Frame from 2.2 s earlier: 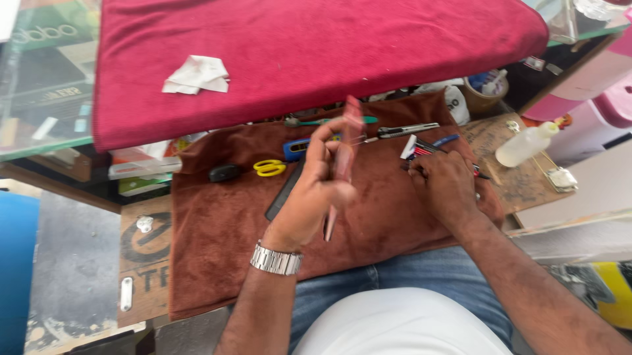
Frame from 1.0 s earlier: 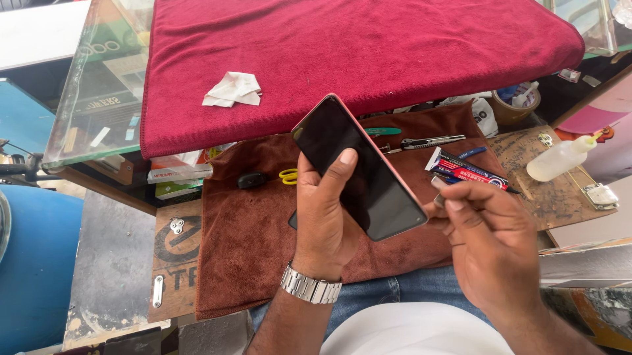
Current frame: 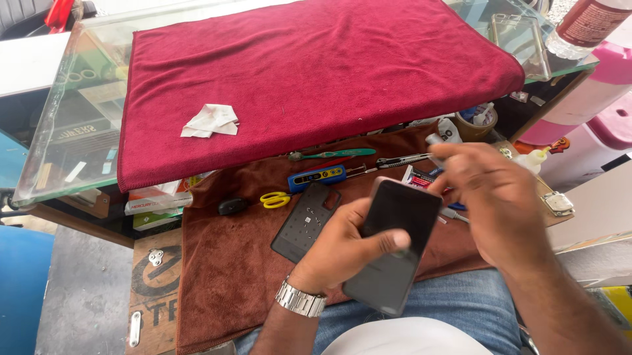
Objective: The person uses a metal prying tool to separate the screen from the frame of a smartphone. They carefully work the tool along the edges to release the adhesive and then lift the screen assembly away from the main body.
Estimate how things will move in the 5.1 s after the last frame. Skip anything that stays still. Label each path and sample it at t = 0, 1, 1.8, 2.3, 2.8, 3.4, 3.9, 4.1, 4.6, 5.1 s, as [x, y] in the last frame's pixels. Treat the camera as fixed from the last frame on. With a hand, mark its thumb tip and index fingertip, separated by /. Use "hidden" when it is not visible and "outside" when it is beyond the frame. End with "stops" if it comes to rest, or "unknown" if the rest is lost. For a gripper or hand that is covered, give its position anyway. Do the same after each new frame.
pink-framed smartphone: [393, 247] [379, 255] [397, 227] [356, 203] [393, 208] [389, 211] [371, 198] [301, 199] [334, 210] [355, 240]
thin metal prying blade: [434, 141] [445, 211] hidden hidden hidden [418, 201] [393, 217] [384, 222] stops
left hand: [406, 234]/[404, 212] [364, 218]/[399, 190] [400, 237]/[401, 201] [297, 180]/[337, 171] [344, 186]/[297, 155] [391, 240]/[382, 180] [388, 222]/[366, 168] [316, 202]/[297, 155] [360, 219]/[336, 179] [377, 264]/[359, 216]
right hand: [456, 162]/[435, 153] [424, 202]/[433, 193] [406, 233]/[408, 194] [414, 221]/[399, 225] [413, 213]/[428, 232] [425, 201]/[413, 194] [409, 228]/[402, 219] [461, 200]/[450, 188] [431, 208]/[425, 202] [360, 187]/[352, 166]

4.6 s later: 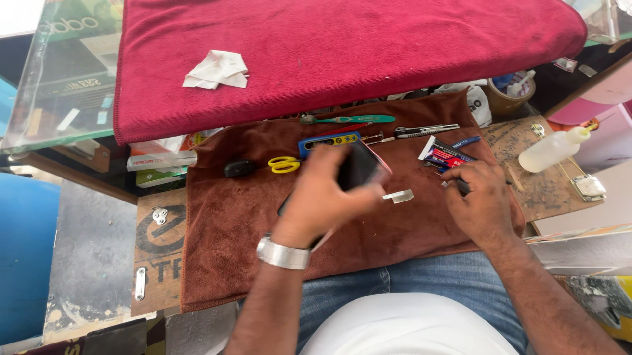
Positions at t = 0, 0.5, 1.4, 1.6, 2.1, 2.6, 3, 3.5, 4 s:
pink-framed smartphone: [351, 179] [371, 214] [371, 230] stops
blue electric rotary tool: [330, 143] [330, 143] [362, 112] [356, 131] [330, 120] stops
green toothbrush: [349, 119] [349, 119] [349, 119] [349, 119] [328, 125] [338, 124] [345, 124] [355, 124] [355, 124]
left hand: [379, 192]/[355, 146] [389, 240]/[374, 189] [391, 244]/[376, 187] [391, 246]/[376, 188] [391, 246]/[377, 184] [391, 245]/[377, 190] [393, 244]/[377, 188] stops
right hand: [453, 186]/[447, 178] [378, 158]/[371, 134] [394, 130]/[384, 103] [388, 140]/[378, 120] [343, 124]/[334, 111] [348, 153]/[335, 129] [350, 154]/[337, 130] [358, 145]/[355, 125] [358, 122]/[362, 116]

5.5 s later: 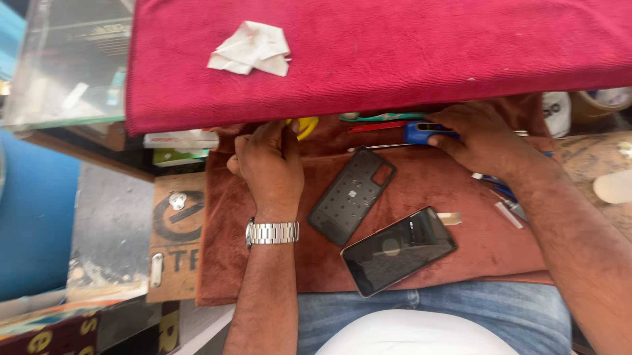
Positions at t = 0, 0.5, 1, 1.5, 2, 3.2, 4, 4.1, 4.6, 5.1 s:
blue electric rotary tool: [434, 133] [459, 133] stops
yellow-handled scissors: [304, 127] [301, 129] [338, 134] [338, 137] [343, 143] [335, 143] [343, 150] [342, 149] [344, 143] [336, 147]
red and blue glue tube: [546, 201] [546, 201] [570, 187] [577, 156] [535, 169] [540, 172] stops
left hand: [291, 127]/[290, 127] [288, 131]/[286, 121] [330, 139]/[329, 137] [332, 149]/[328, 138] [347, 163]/[336, 155] [329, 165]/[323, 131] [341, 164]/[332, 134] [341, 163]/[333, 130] [344, 161]/[327, 116] [392, 158]/[387, 129]
right hand: [431, 144]/[428, 119] [459, 138]/[453, 117] [526, 199]/[542, 168] [554, 176]/[559, 170] [515, 186]/[541, 150] [388, 124]/[382, 93] [385, 102]/[382, 87] [379, 83]/[376, 63] unknown

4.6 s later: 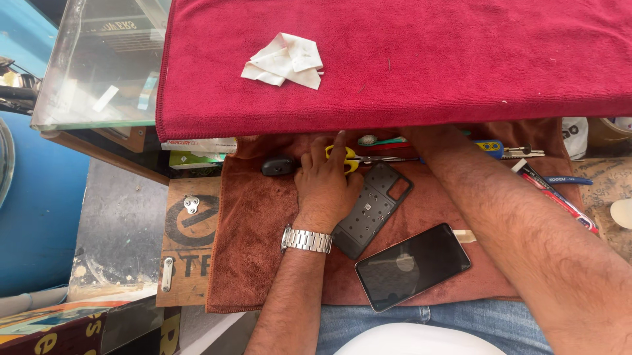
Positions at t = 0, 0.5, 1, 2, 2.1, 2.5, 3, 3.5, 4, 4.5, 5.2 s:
pink-framed smartphone: [413, 267] [413, 267] [413, 267] [413, 267] [413, 267] [444, 263] [499, 263] [444, 259] [455, 273] [444, 262] [535, 288]
thin metal prying blade: [463, 236] [463, 236] [463, 236] [463, 236] [463, 236] [463, 236] [464, 234] [465, 233] [466, 231] [517, 215] [528, 240]
small black-handled ejector pin: hidden hidden hidden [627, 311] [597, 318] [621, 277] [619, 290] [569, 260] [545, 280] [588, 300] outside
left hand: [355, 179]/[340, 133] [409, 182]/[405, 152] outside [624, 340]/[622, 319] [595, 340]/[588, 327] [469, 303]/[453, 245] [534, 334]/[517, 228] [475, 282]/[485, 204] [479, 240]/[539, 228] [474, 234]/[506, 205] outside/[596, 277]

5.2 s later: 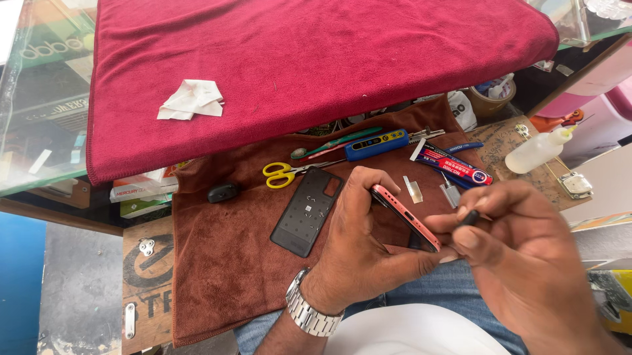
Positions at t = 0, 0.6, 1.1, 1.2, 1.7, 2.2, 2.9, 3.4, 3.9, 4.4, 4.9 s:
pink-framed smartphone: [405, 219] [403, 217] [394, 215] [390, 215] [377, 217] [357, 217] [326, 228] [322, 232] [315, 232] [292, 213] [181, 187]
small black-handled ejector pin: [469, 218] [462, 227] [442, 228] [438, 232] [428, 234] [461, 206] [403, 244] [396, 246] [374, 224] [366, 210] [329, 199]
left hand: [447, 255]/[398, 187] [439, 249]/[396, 187] [415, 232]/[392, 184] [410, 234]/[387, 184] [411, 236]/[378, 184] [391, 235]/[377, 183] [376, 247]/[358, 191] [366, 253]/[356, 203] [351, 248]/[345, 202] [322, 236]/[306, 192] [228, 208]/[181, 164]
right hand: [471, 230]/[481, 199] [473, 238]/[474, 216] [449, 240]/[452, 223] [445, 239]/[447, 224] [432, 242]/[439, 228] [466, 214]/[470, 206] [390, 228]/[393, 230] [384, 233]/[382, 237] [377, 228]/[372, 223] [370, 212]/[365, 206] [319, 206]/[315, 200]

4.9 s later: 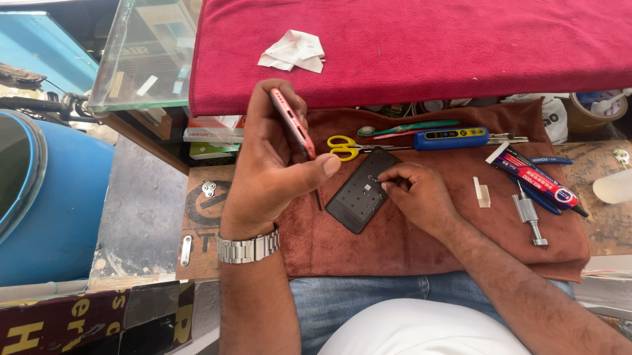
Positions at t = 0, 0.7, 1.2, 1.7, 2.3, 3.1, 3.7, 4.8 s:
pink-framed smartphone: [296, 133] [425, 191] [475, 201] [493, 220] [526, 237] [540, 234] [539, 227] [544, 236]
thin metal prying blade: [482, 192] [482, 192] hidden hidden [605, 228] [604, 228] [590, 230] [616, 234]
small black-handled ejector pin: [397, 182] [462, 211] hidden hidden hidden hidden hidden hidden
left hand: [340, 163]/[299, 109] [415, 141]/[402, 133] [503, 189]/[477, 163] [522, 201]/[517, 184] [569, 248]/[565, 217] [579, 254]/[569, 227] [581, 240]/[568, 217] [588, 257]/[581, 224]
right hand: [386, 187]/[383, 180] [481, 213]/[483, 192] [489, 204]/[496, 200] [499, 212]/[494, 203] [620, 250]/outside [617, 248]/[628, 227] [595, 235]/[621, 233] [628, 255]/outside

